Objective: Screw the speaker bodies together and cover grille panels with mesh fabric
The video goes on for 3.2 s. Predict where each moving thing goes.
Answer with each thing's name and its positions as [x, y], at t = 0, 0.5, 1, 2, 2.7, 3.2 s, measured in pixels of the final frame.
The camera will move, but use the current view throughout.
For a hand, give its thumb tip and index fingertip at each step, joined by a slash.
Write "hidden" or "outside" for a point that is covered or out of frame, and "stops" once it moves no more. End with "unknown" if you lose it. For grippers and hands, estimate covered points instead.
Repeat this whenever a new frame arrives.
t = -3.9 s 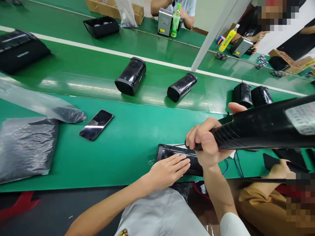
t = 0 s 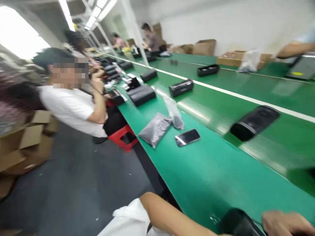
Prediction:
black cylindrical speaker body: [244, 227] [257, 234] outside outside outside outside

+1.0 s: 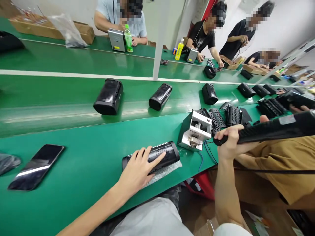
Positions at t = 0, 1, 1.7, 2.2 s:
black electric screwdriver: [268, 130] [246, 164] [256, 158] [263, 154]
left hand: [150, 171]/[164, 153] [159, 170]/[165, 154] [158, 173]/[166, 156] [158, 164]/[165, 152]
right hand: [229, 125]/[229, 132] [213, 158]/[213, 167] unknown

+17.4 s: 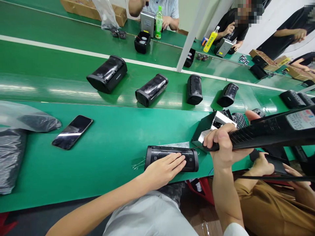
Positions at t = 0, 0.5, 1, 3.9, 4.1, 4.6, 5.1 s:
black electric screwdriver: [266, 132] [248, 140] [234, 146] hidden outside [293, 148] [182, 106]
black cylindrical speaker body: [172, 160] [170, 159] [169, 159] [165, 158] [164, 159] [165, 160] [163, 158]

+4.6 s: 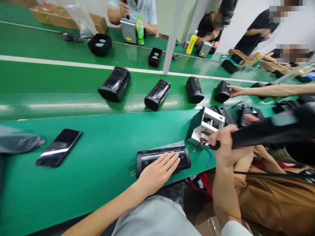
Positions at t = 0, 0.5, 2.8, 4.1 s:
black electric screwdriver: [266, 131] [162, 106] [279, 160] hidden
black cylindrical speaker body: [163, 161] [161, 160] [163, 152] [164, 152]
left hand: [170, 171]/[179, 160] [170, 170]/[176, 164] [169, 162]/[178, 148] [169, 163]/[179, 149]
right hand: [221, 128]/[223, 133] [122, 130]/[132, 116] [244, 152]/[240, 164] unknown

